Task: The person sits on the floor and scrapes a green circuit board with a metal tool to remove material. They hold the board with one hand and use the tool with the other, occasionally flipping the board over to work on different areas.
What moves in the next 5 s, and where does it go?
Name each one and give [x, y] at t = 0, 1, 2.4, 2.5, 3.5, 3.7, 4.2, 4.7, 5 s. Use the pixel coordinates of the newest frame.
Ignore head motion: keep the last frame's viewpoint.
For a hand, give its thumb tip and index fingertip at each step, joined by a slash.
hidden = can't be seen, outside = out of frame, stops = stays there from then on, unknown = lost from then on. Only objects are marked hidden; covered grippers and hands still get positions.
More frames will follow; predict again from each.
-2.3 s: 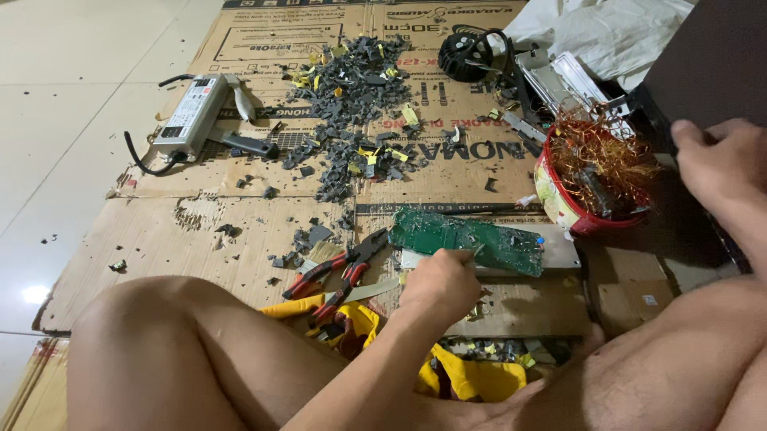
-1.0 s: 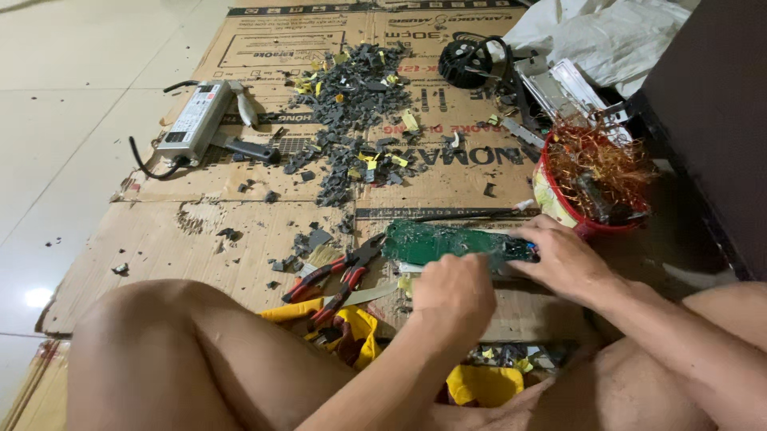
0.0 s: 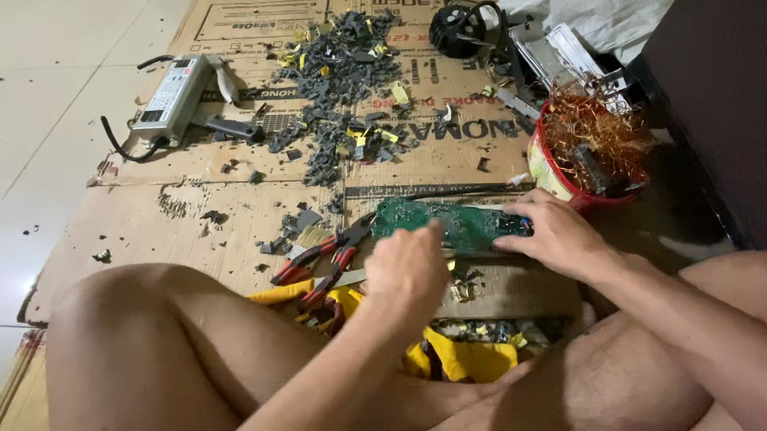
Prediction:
thin metal scraping tool: [431, 221] [379, 205] [434, 233] [431, 232] [422, 249] [422, 242] [439, 225] [439, 229] [439, 231]
left hand: [431, 257]/[436, 250] [397, 238]/[396, 237] [413, 257]/[417, 258] [411, 265]/[416, 270] [425, 301]/[423, 274] [421, 294]/[415, 261] [439, 258]/[441, 257] [445, 253]/[439, 258] [445, 254]/[442, 254]
right hand: [499, 248]/[505, 214] [503, 252]/[486, 190] [467, 249]/[484, 192] [466, 252]/[483, 192] [453, 256]/[483, 193] [455, 250]/[484, 191] [478, 245]/[482, 190] stops

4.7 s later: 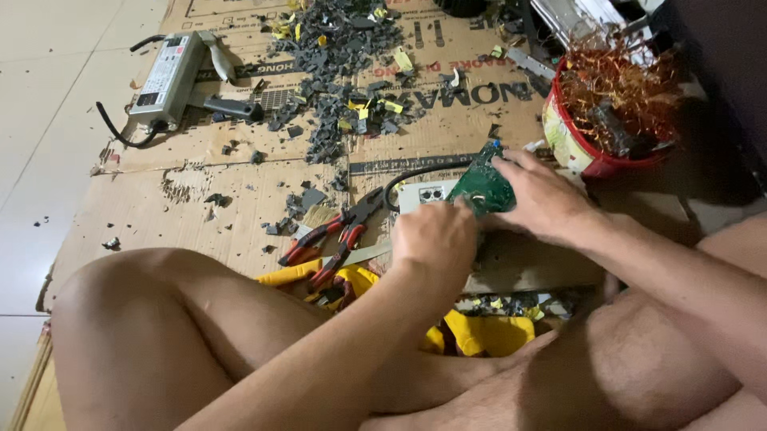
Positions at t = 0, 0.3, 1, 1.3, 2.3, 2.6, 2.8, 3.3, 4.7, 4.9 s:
green circuit board: [479, 194] [477, 193] [476, 199] [476, 197] [460, 211] [443, 203] [442, 203] [446, 207] [395, 196] [504, 242]
thin metal scraping tool: [449, 200] [449, 202] [449, 208] [449, 207] [423, 203] [408, 203] [410, 210] [447, 213] [421, 232] [416, 232]
left hand: [455, 225]/[449, 230] [455, 226]/[452, 227] [454, 237]/[448, 228] [453, 238]/[448, 232] [407, 223]/[418, 225] [395, 226]/[407, 229] [391, 235]/[404, 231] [434, 247]/[441, 244] [404, 260]/[413, 250] [400, 261]/[411, 256]
right hand: [494, 217]/[494, 160] [496, 217]/[491, 161] [489, 216]/[496, 159] [491, 219]/[492, 161] [440, 209]/[526, 203] [435, 227]/[511, 204] [476, 234]/[495, 190] [479, 222]/[489, 181] [424, 216]/[417, 169] [415, 170]/[420, 171]

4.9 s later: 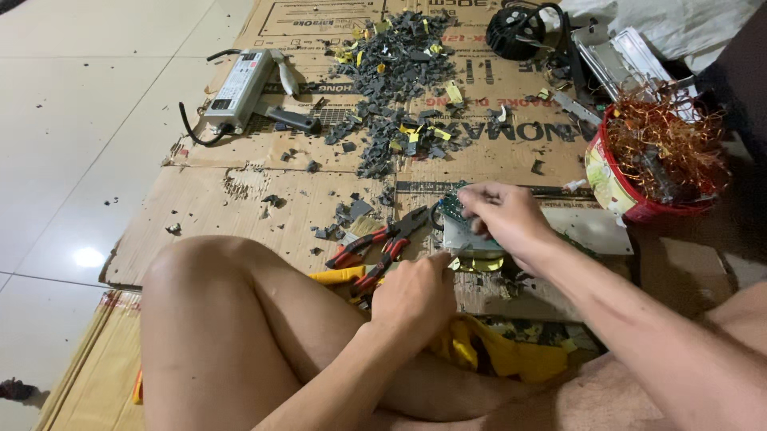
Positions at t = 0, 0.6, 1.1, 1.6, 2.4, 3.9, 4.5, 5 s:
green circuit board: [458, 208] [458, 208] [458, 208] [458, 208] [458, 208] [507, 227] stops
thin metal scraping tool: [461, 251] hidden hidden hidden [448, 248] [496, 231] [495, 231] [499, 224]
left hand: [445, 276]/[453, 273] [467, 192]/[475, 198] [587, 136]/[596, 148] [531, 182]/[539, 188] [467, 286]/[429, 251] [481, 266]/[484, 264] [481, 268]/[483, 265] [485, 258]/[489, 262]
right hand: [465, 194]/[467, 196] [492, 158]/[490, 179] [590, 157]/[586, 156] [729, 53]/[732, 30] [713, 73]/[684, 61] [529, 252]/[518, 213] [535, 241]/[517, 220] [529, 241]/[525, 215]

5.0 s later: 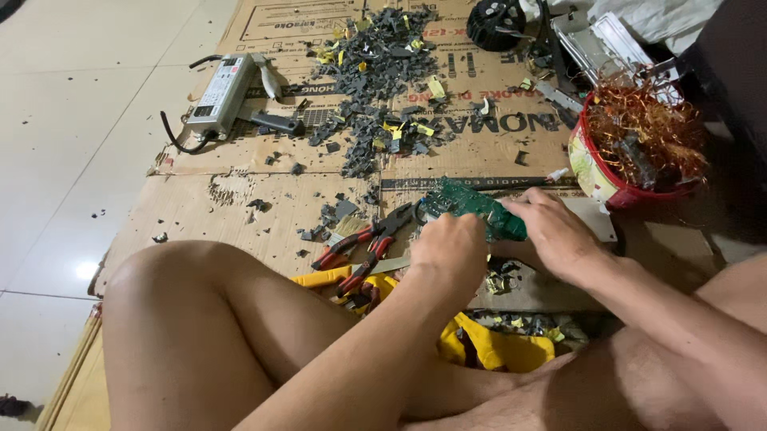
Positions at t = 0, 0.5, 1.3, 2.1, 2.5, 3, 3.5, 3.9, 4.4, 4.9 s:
green circuit board: [489, 215] [496, 212] [497, 213] [491, 213] [494, 211] [488, 207] [480, 206] [494, 201] [491, 196] [483, 205]
thin metal scraping tool: [483, 217] [484, 222] [480, 232] [488, 214] [489, 222] [487, 215] [481, 223] [483, 223] [491, 212] [454, 214]
left hand: [470, 251]/[475, 254] [472, 262]/[468, 256] [468, 266]/[466, 267] [472, 245]/[476, 245] [469, 253]/[477, 259] [463, 241]/[470, 247] [459, 254]/[464, 260] [469, 250]/[476, 251] [477, 247]/[480, 242] [441, 246]/[447, 241]
right hand: [515, 232]/[510, 206] [512, 236]/[502, 208] [502, 242]/[504, 205] [524, 223]/[506, 209] [528, 221]/[505, 206] [523, 225]/[507, 206] [494, 244]/[501, 206] [532, 228]/[508, 207] [515, 233]/[508, 206] [506, 245]/[507, 203]

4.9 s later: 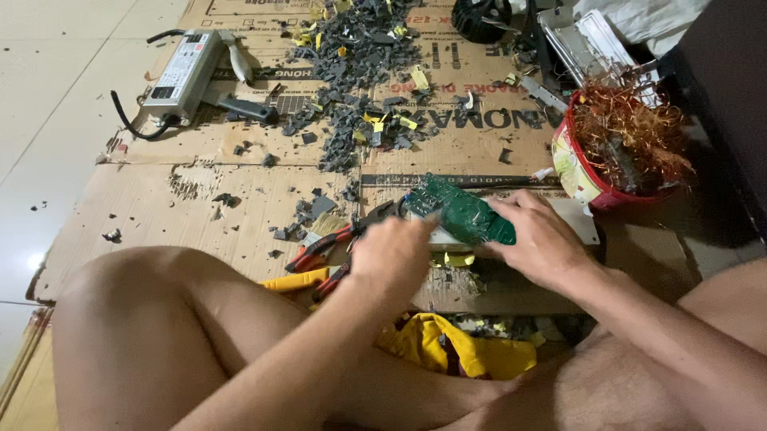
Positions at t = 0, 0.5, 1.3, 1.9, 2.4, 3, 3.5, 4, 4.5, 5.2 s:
green circuit board: [475, 217] [488, 229] [488, 226] [480, 226] [483, 229] [478, 226] [482, 224] [484, 224] stops
thin metal scraping tool: [436, 215] [430, 233] hidden hidden hidden hidden [431, 212] [429, 216] [439, 233] [436, 234]
left hand: [423, 249]/[429, 244] [418, 262]/[427, 261] [406, 244]/[413, 247] [437, 243]/[431, 246] [411, 227]/[410, 230] [424, 261]/[426, 262] [430, 258]/[423, 251] [425, 263]/[424, 265] [436, 255]/[428, 255] [412, 269]/[420, 270]
right hand: [489, 247]/[490, 203] [495, 266]/[505, 209] [494, 234]/[481, 214] [456, 235]/[475, 216] [468, 225]/[473, 213] [478, 234]/[470, 210] [484, 230]/[471, 206] [466, 239]/[472, 207] [481, 224]/[476, 210] [463, 244]/[477, 207]

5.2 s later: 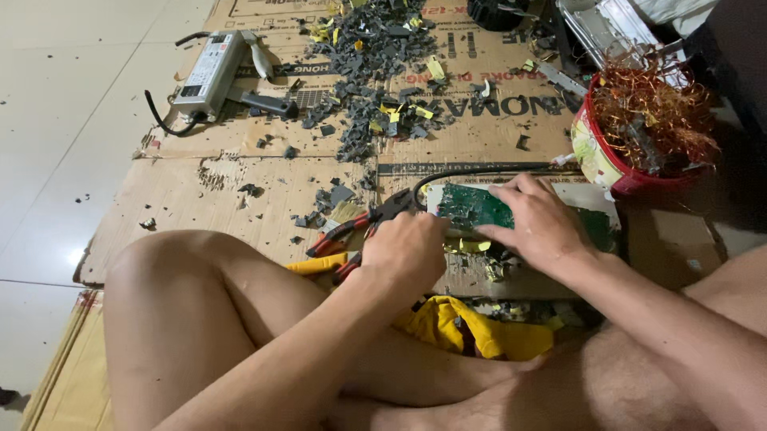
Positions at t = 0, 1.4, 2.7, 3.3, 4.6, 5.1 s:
green circuit board: [506, 213] [531, 211] [535, 205] [530, 199] [536, 206] [524, 204]
thin metal scraping tool: [453, 220] [410, 266] stops
small paintbrush with orange handle: [340, 217] [343, 229] [401, 195] [578, 207] [465, 186] [377, 180]
left hand: [429, 253]/[437, 254] [350, 258]/[325, 235] [395, 201]/[379, 236] [504, 234]/[547, 210] [423, 216]/[422, 213] [351, 210]/[356, 218]
right hand: [480, 229]/[494, 194] [591, 210]/[620, 204] [606, 209]/[607, 221] [604, 207]/[584, 198] [590, 215]/[581, 216] [587, 220]/[581, 213]

